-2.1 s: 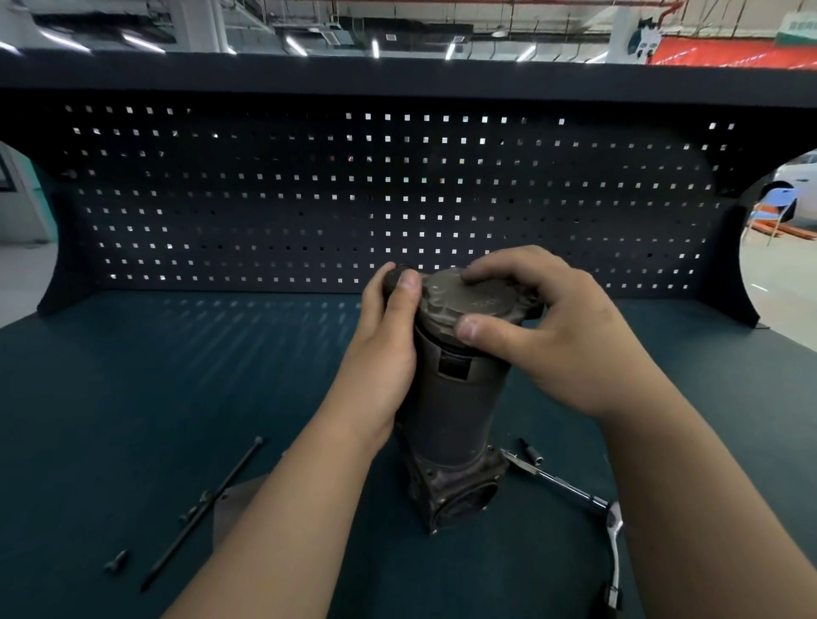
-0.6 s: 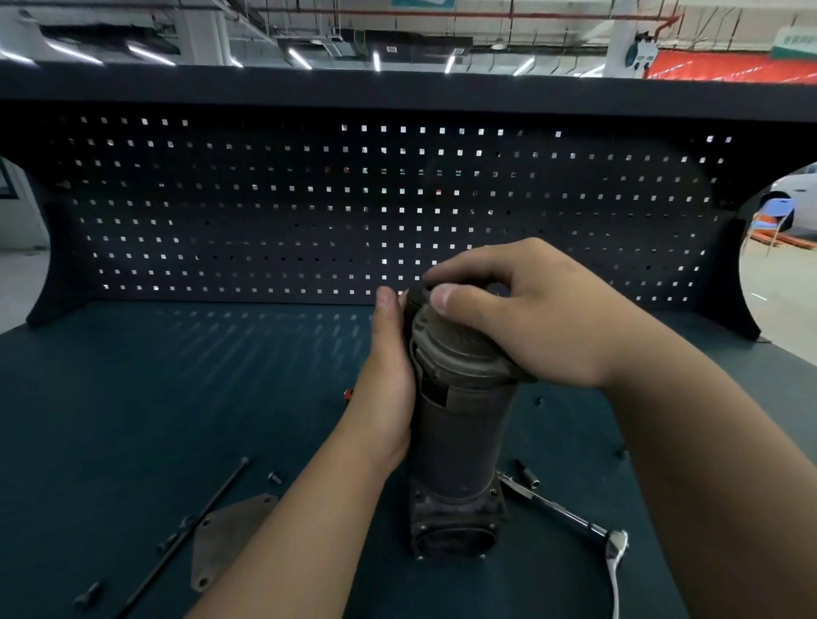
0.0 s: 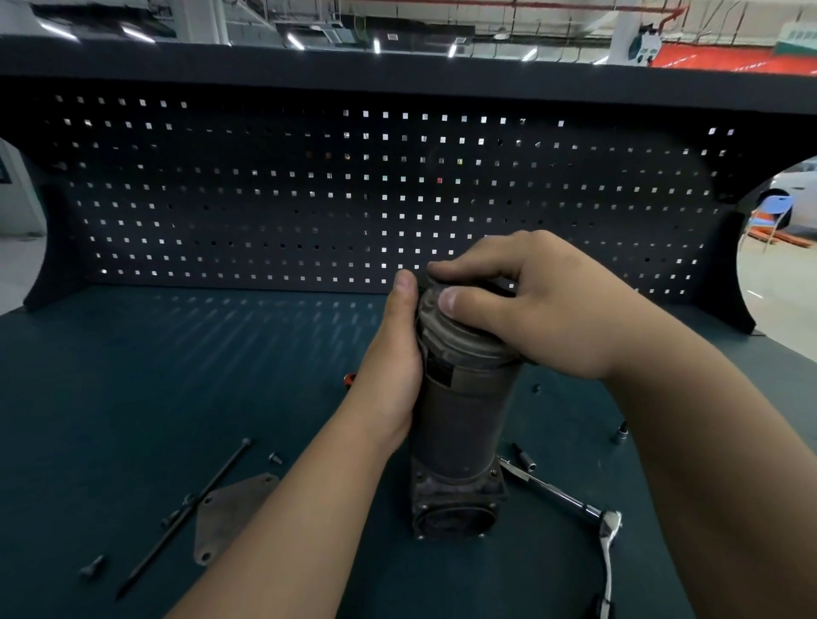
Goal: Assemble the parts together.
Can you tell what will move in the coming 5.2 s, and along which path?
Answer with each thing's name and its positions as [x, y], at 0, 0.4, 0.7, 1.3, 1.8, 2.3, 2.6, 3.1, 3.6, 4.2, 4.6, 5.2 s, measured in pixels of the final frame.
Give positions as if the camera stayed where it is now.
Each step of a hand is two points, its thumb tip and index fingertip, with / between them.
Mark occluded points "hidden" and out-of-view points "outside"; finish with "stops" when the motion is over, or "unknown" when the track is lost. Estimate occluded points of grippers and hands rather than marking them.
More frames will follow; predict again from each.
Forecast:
dark metal cylindrical motor assembly: [461, 419] [462, 416] [461, 414] [464, 419] [465, 415] [471, 417] [475, 419] [476, 427] [479, 431] [477, 431] [484, 438] [491, 439]
round metal end cap: [467, 329] [470, 325] [477, 321] [476, 327] [477, 317] [473, 311] [473, 307] [475, 317] [474, 330] [477, 331] [482, 337] [488, 340]
left hand: [409, 270]/[475, 287] [432, 283]/[460, 287] [433, 281]/[453, 280] [444, 294]/[460, 287] [449, 291]/[474, 303] [466, 280]/[483, 302] [461, 276]/[488, 295] [461, 290]/[499, 303] [474, 289]/[513, 287] [476, 300]/[500, 303] [466, 315]/[506, 323] [468, 318]/[465, 310]
right hand: [439, 293]/[417, 271] [435, 278]/[434, 289] [447, 284]/[412, 281] [448, 284]/[416, 292] [459, 276]/[448, 281] [475, 267]/[489, 271] [484, 262]/[494, 282] [475, 265]/[488, 264] [470, 270]/[485, 254] [455, 243]/[437, 237] [439, 284]/[428, 278] [458, 275]/[473, 295]

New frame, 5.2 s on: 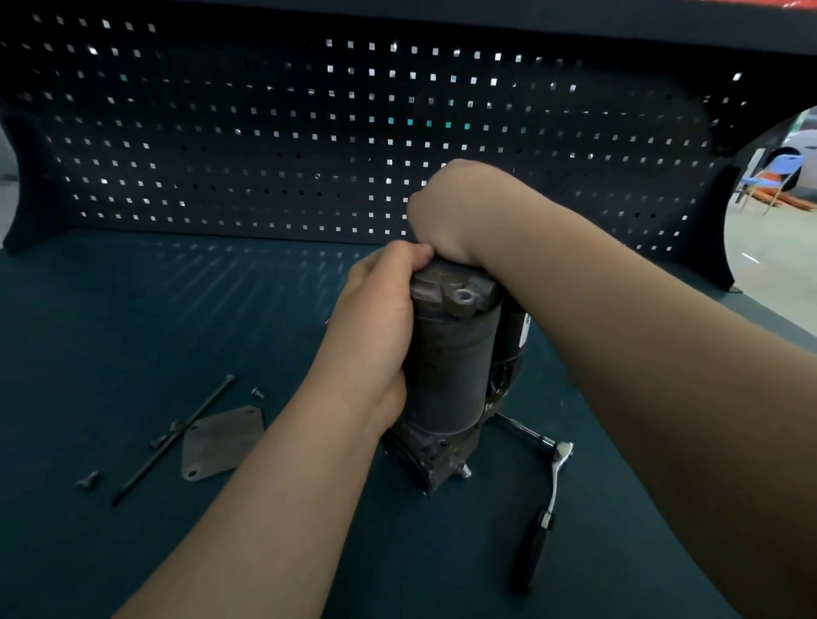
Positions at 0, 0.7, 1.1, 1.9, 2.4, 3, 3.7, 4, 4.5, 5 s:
dark metal cylindrical motor assembly: [451, 373] [445, 367] [443, 368] [447, 360] [365, 326] [373, 332] [379, 335] [394, 339] [395, 351] [386, 341]
round metal end cap: [453, 281] [442, 281] [433, 277] [450, 257] [360, 242] [380, 253] [373, 262] [374, 264] [408, 273] [398, 266]
left hand: [429, 255]/[434, 253] [488, 361]/[434, 291] [482, 369]/[439, 302] [488, 356]/[435, 292] [414, 325]/[345, 269] [422, 336]/[357, 272] [429, 341]/[361, 277] [446, 341]/[358, 282] [442, 347]/[357, 284] [435, 326]/[356, 290]
right hand: [428, 218]/[440, 237] [364, 276]/[360, 273] [382, 296]/[353, 266] outside outside [271, 3]/[335, 36] [276, 111]/[334, 130] [280, 71]/[333, 103] [275, 177]/[335, 201] [325, 183]/[331, 206]

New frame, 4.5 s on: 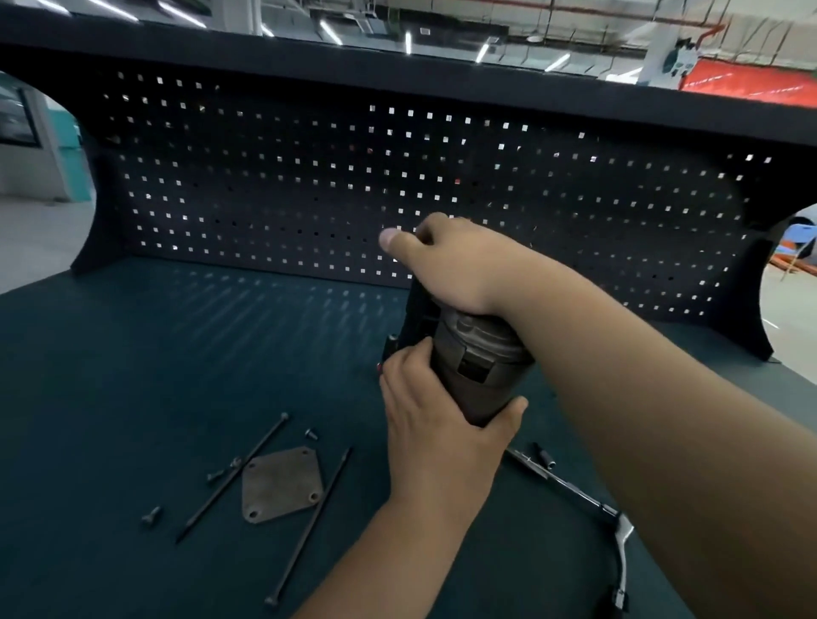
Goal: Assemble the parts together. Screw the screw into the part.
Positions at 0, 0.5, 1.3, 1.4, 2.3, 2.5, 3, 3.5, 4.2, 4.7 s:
dark metal cylindrical motor assembly: [475, 406] [466, 395] [471, 399] [473, 400] [471, 400] [473, 405] [465, 401] [461, 400] [462, 393] [460, 393]
round metal end cap: [485, 329] [473, 321] [483, 309] [482, 309] [478, 308] [479, 308] [474, 306] [464, 306] stops
long hex-head bolt: [234, 476] [234, 476] [234, 476] [234, 476] [234, 476] [234, 476] [247, 427] [262, 370] [598, 190] [622, 191]
left hand: [522, 405]/[443, 338] [526, 386]/[445, 344] [475, 299]/[461, 303] [481, 304]/[465, 303] [469, 306]/[449, 284] [464, 302]/[455, 292] [277, 397]/[261, 397] [274, 326]/[273, 338] [510, 127]/[540, 117] [563, 126]/[590, 120]
right hand: [378, 235]/[415, 256] [414, 241]/[412, 260] [452, 249]/[458, 268] [460, 246]/[465, 275] [454, 238]/[476, 265] [456, 241]/[472, 261] [459, 250]/[466, 272] [466, 247]/[469, 262] [473, 249]/[467, 271] [469, 252]/[473, 274]

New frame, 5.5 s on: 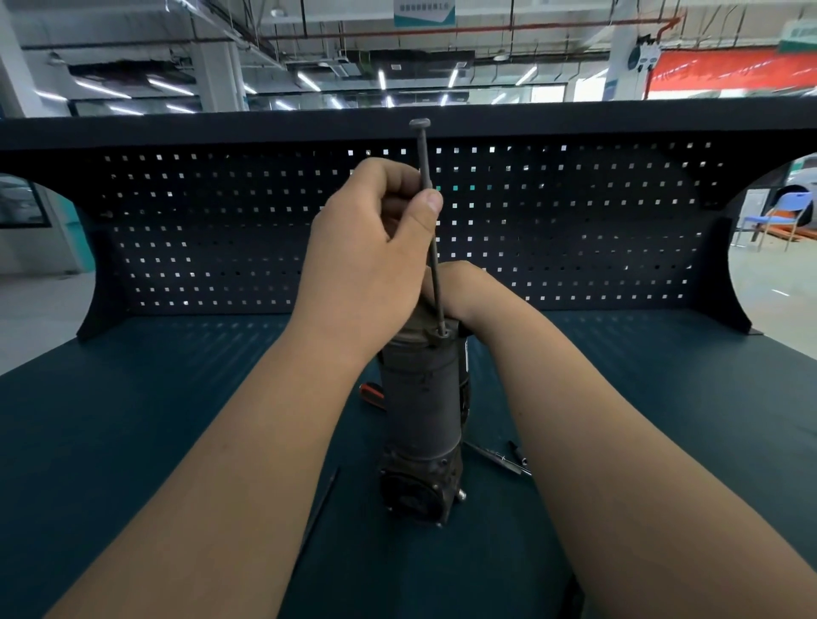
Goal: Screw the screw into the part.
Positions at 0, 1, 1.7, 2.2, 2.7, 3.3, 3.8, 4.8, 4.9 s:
long hex-head bolt: [430, 230] [435, 403] [436, 394] [436, 381] [443, 336] [442, 371] [445, 380] [442, 418] [445, 418]
left hand: [434, 186]/[438, 183] [409, 306]/[417, 309] [406, 309]/[414, 315] [404, 300]/[402, 283] [406, 300]/[403, 289] [415, 305]/[402, 283] [416, 310]/[399, 283] [413, 320]/[395, 284] [412, 325]/[396, 287]
right hand: [412, 269]/[417, 292] [439, 249]/[431, 262] [427, 409]/[458, 425] [423, 394]/[459, 416] [436, 363]/[458, 385] [428, 391]/[459, 408] [428, 399]/[462, 418] [398, 324]/[475, 331] [411, 321]/[477, 334]

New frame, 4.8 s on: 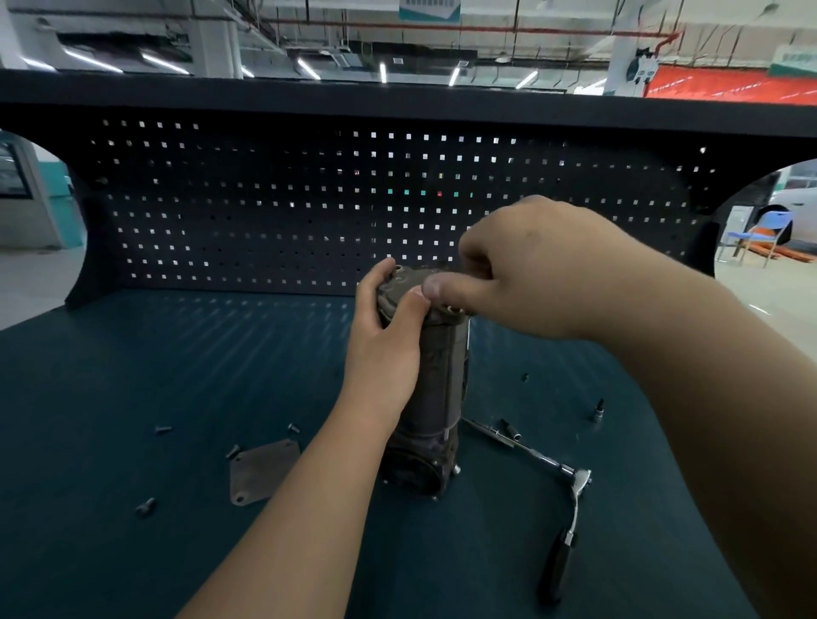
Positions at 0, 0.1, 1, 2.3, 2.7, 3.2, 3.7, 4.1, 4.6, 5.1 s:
round metal end cap: [419, 291] [419, 291] [427, 294] [428, 301] [428, 301] [427, 304] [426, 304] [426, 305] [426, 305] [443, 305]
long hex-head bolt: hidden hidden hidden [298, 505] [313, 457] [279, 254] [355, 177] [368, 178] [399, 276] hidden
left hand: [424, 284]/[406, 251] [422, 290]/[406, 254] [419, 294]/[407, 255] [342, 486]/[305, 484] [308, 453]/[300, 480] [225, 177]/[264, 191] [321, 103]/[351, 129] [343, 100]/[371, 126] [358, 211]/[392, 225] [472, 412]/[420, 344]
right hand: [415, 278]/[486, 292] [426, 280]/[488, 295] [471, 422]/[477, 419] [406, 277]/[396, 271] [407, 278]/[396, 277] [405, 279]/[397, 272] [407, 278]/[396, 270] [408, 277]/[397, 267] [404, 280]/[394, 274] [381, 274]/[387, 290]

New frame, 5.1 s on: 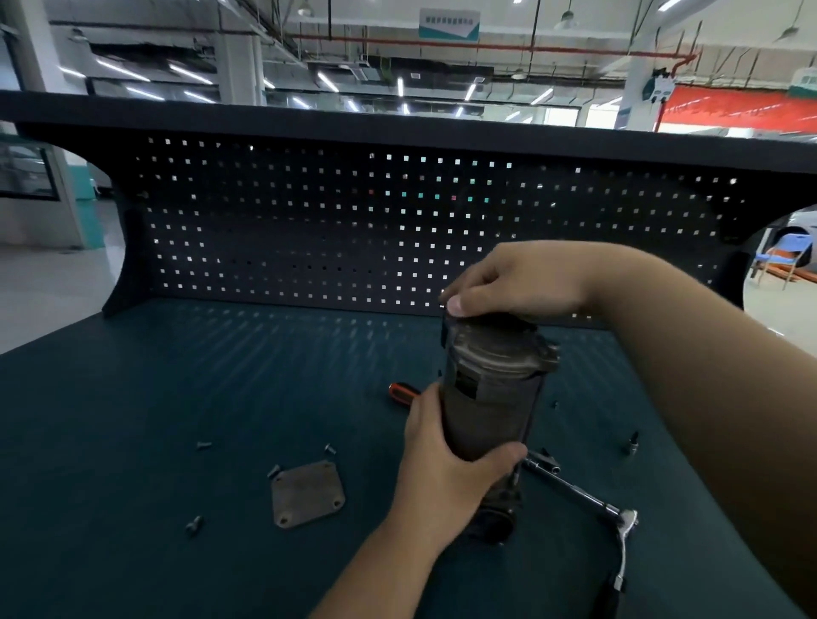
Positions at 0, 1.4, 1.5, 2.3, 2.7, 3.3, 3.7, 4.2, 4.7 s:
dark metal cylindrical motor assembly: [488, 425] [522, 445] [519, 443] [509, 445] [503, 443] [501, 443] [495, 447] [490, 451] [430, 416]
round metal end cap: [498, 340] [579, 370] [575, 368] [562, 362] [551, 359] [546, 364] [548, 358] [518, 356] [432, 327]
long hex-head bolt: hidden [509, 427] [510, 429] [488, 409] [480, 410] [474, 413] [476, 407] [453, 411] [453, 411]
left hand: [525, 447]/[469, 374] [502, 463]/[473, 349] [503, 474]/[463, 331] [491, 434]/[449, 309] [483, 438]/[445, 310] [474, 439]/[441, 312] [467, 432]/[437, 311] [451, 386]/[442, 349] [383, 350]/[384, 326]
right hand: [441, 308]/[443, 322] [534, 303]/[542, 329] [529, 321]/[535, 342] [521, 310]/[537, 340] [501, 310]/[517, 341] [474, 326]/[519, 349] [500, 320]/[505, 330] [611, 263]/[559, 314] [495, 317]/[447, 312]

